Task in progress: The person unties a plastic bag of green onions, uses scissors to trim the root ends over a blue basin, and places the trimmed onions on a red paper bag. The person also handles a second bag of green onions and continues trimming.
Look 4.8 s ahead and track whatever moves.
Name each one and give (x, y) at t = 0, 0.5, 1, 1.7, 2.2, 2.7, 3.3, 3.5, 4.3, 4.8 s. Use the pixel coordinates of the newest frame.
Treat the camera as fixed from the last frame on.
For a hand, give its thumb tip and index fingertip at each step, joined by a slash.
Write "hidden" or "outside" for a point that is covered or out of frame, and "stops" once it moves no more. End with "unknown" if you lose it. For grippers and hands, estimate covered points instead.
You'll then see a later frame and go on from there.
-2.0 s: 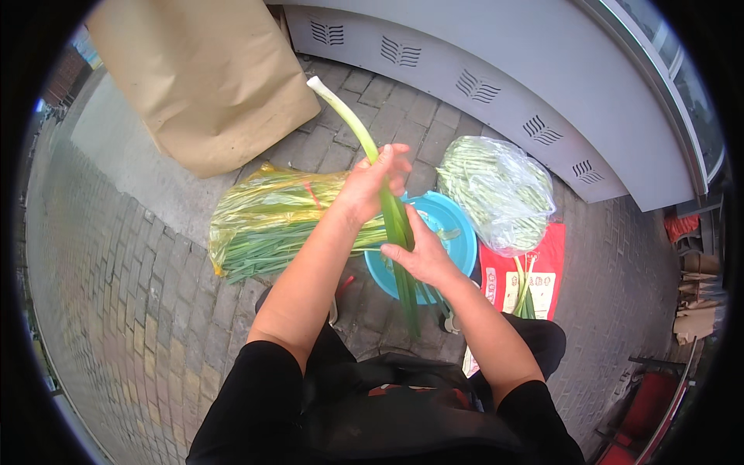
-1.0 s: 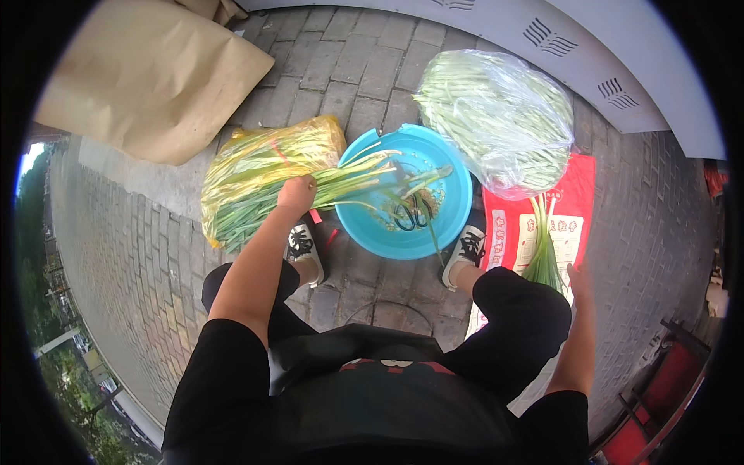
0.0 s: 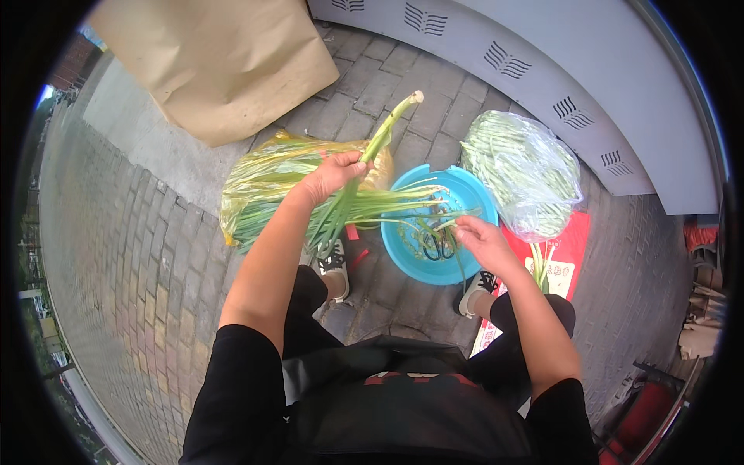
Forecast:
green onion: (358, 169) (405, 182) (411, 160) (446, 172) (413, 172) (372, 139) (356, 145) (353, 147) (362, 146) (334, 136)
left hand: (366, 166)/(373, 169) (412, 173)/(422, 172) (412, 161)/(423, 162) (469, 178)/(475, 179) (436, 178)/(433, 179) (376, 106)/(376, 105) (327, 108)/(329, 110) (322, 109)/(324, 112) (298, 121)/(302, 121) (303, 106)/(306, 110)
right hand: (458, 233)/(457, 221) (457, 145)/(447, 148) (552, 134)/(551, 126) (541, 130)/(533, 127) (509, 140)/(507, 142) (402, 149)/(407, 139) (473, 227)/(466, 229) (432, 227)/(438, 230) (503, 198)/(508, 192) (503, 220)/(505, 212)

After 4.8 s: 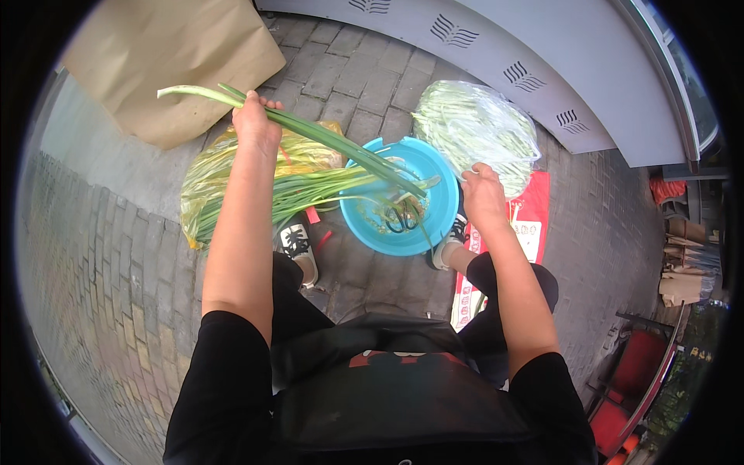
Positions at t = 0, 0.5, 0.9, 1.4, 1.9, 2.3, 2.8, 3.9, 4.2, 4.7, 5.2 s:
green onion: (285, 119) (483, 137) (555, 271) hidden hidden hidden hidden hidden hidden hidden hidden
thin green onion: hidden hidden (301, 201) (325, 157) (393, 169) (328, 142) (256, 128) (344, 144) (278, 134) (281, 138) (368, 158)
thin green onion: hidden hidden hidden hidden hidden hidden (335, 184) (341, 156) (278, 143) (283, 139) (368, 162)
thick green onion: hidden hidden hidden hidden hidden hidden hidden hidden hidden (321, 181) (372, 166)
left hand: (252, 92)/(255, 96) (345, 132)/(337, 128) (308, 216)/(304, 207) (334, 151)/(340, 154) (394, 175)/(395, 176) (325, 147)/(322, 144) (272, 128)/(265, 126) (358, 145)/(358, 152) (290, 134)/(293, 137) (292, 140)/(288, 144) (368, 172)/(377, 155)
right hand: (462, 182)/(463, 173) (486, 148)/(488, 137) (544, 272)/(549, 268) (522, 177)/(517, 172) (469, 128)/(465, 135) (494, 133)/(486, 135) (363, 177)/(363, 181) (410, 129)/(400, 133) (438, 121)/(430, 127) (357, 170)/(358, 168) (406, 158)/(401, 156)

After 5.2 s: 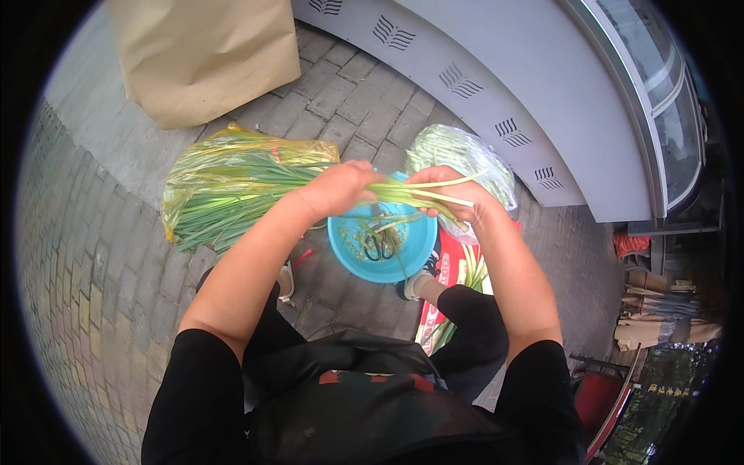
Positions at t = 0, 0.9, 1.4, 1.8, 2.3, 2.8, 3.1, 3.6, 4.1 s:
thin green onion: (374, 186) (359, 138) (369, 145) (358, 125) (401, 137) (441, 165) (365, 130) (302, 127) (285, 137)
thin green onion: (374, 189) (361, 142) (373, 148) (363, 131) (404, 140) (443, 169) (364, 133) (301, 130) (285, 139)
thick green onion: (378, 194) (367, 151) (382, 156) (365, 139) (411, 147) (446, 174) (367, 134) (304, 126) (288, 135)
left hand: (373, 199)/(383, 185) (372, 152)/(368, 140) (390, 162)/(396, 147) (376, 122)/(387, 133) (408, 145)/(410, 140) (447, 193)/(438, 166) (380, 102)/(375, 102) (264, 90)/(266, 98) (259, 107)/(255, 111)
right hand: (411, 192)/(406, 189) (430, 139)/(424, 146) (459, 122)/(443, 129) (472, 121)/(461, 124) (436, 91)/(426, 96) (479, 126)/(465, 134) (455, 121)/(460, 98) (443, 220)/(441, 208) (393, 193)/(392, 192)

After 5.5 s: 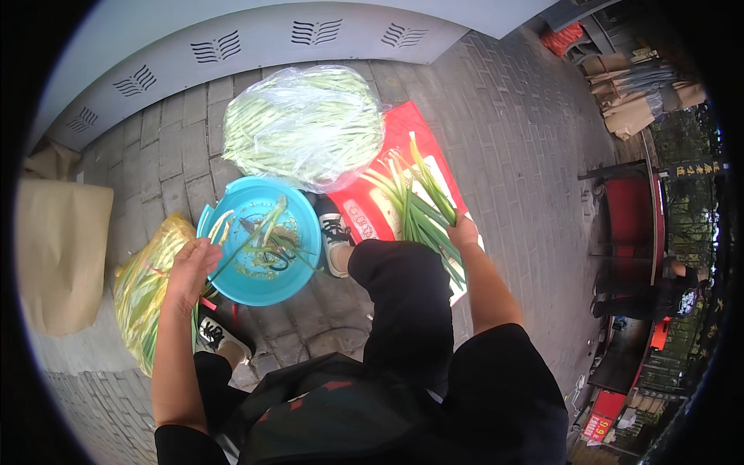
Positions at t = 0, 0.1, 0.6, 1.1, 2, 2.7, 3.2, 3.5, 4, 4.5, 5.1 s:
green onion: hidden hidden (194, 279) (201, 285) (160, 260) (144, 247) (147, 234) (104, 240) (143, 226) (223, 134) (388, 126)
green onion: hidden hidden hidden hidden hidden hidden hidden hidden hidden (183, 294) (198, 279)
left hand: (204, 241)/(210, 241) (209, 243)/(214, 244) (191, 276)/(191, 277) (214, 291)/(199, 273) (172, 263)/(167, 244) (144, 245)/(157, 247) (137, 216)/(155, 213) (78, 238)/(87, 221) (119, 218)/(130, 204) (168, 263)/(168, 261) (205, 280)/(198, 275)
right hand: (452, 225)/(452, 209) (449, 228)/(448, 214) (426, 187)/(425, 173) (285, 286)/(277, 269) (182, 181)/(182, 184) (242, 244)/(241, 222) (186, 174)/(183, 183) (167, 205)/(166, 204) (159, 244)/(161, 235) (224, 156)/(220, 143) (390, 144)/(386, 138)

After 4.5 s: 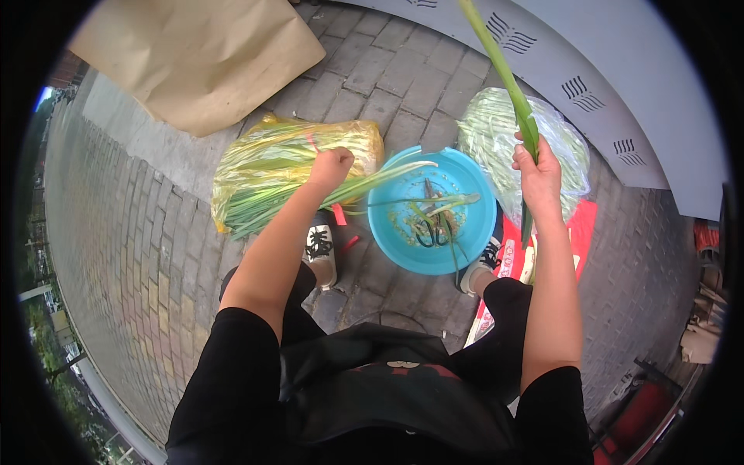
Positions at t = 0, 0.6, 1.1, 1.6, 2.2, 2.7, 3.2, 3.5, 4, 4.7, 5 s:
green onion: (529, 130) (598, 226) (576, 301) hidden hidden hidden hidden hidden hidden hidden hidden
green onion: (339, 193) (353, 191) (361, 150) (428, 180) (398, 160) (377, 162) (358, 173) (488, 202) (498, 208) (528, 181) (499, 182)
thin green onion leaf: hidden hidden hidden hidden hidden hidden hidden hidden (353, 185) (405, 187) (403, 190)
left hand: (351, 158)/(349, 155) (355, 196)/(352, 187) (355, 153)/(361, 148) (435, 169)/(437, 176) (393, 165)/(396, 155) (394, 167)/(393, 161) (397, 164)/(399, 150) (458, 230)/(461, 217) (361, 185)/(358, 180) (404, 186)/(398, 204) (420, 165)/(425, 190)
right hand: (517, 146)/(517, 132) (590, 239)/(590, 231) (569, 311)/(576, 307) (534, 196)/(526, 177) (530, 144)/(526, 143) (476, 176)/(477, 172) (460, 199)/(463, 194) (495, 174)/(483, 185) (486, 198)/(482, 203) (528, 146)/(519, 151) (485, 152)/(471, 164)

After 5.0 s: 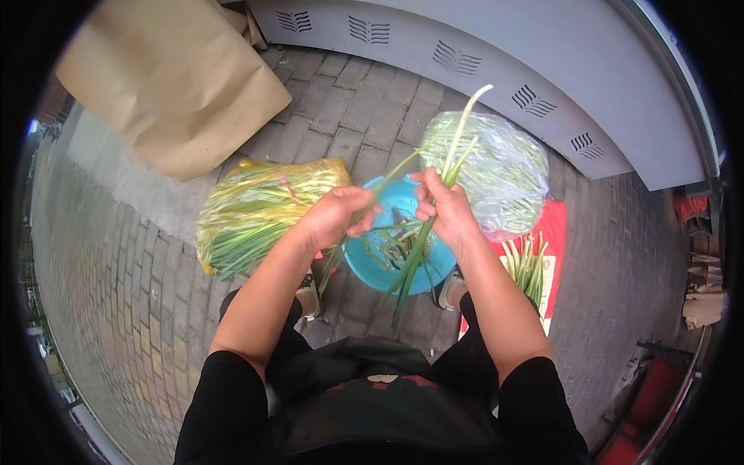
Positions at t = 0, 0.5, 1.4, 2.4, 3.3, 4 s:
green onion: (441, 192) (521, 175) (415, 198) (408, 206) (580, 286) hidden
thin green onion leaf: (358, 213) (345, 203) (388, 218) (388, 191) hidden hidden
left hand: (370, 189)/(378, 210) (343, 179)/(358, 181) (391, 208)/(393, 210) (378, 154)/(388, 149) (395, 250)/(396, 245) (347, 279)/(348, 276)
right hand: (428, 168)/(418, 181) (552, 142)/(539, 150) (394, 204)/(398, 215) (387, 204)/(383, 217) (572, 281)/(575, 282) (587, 316)/(586, 312)

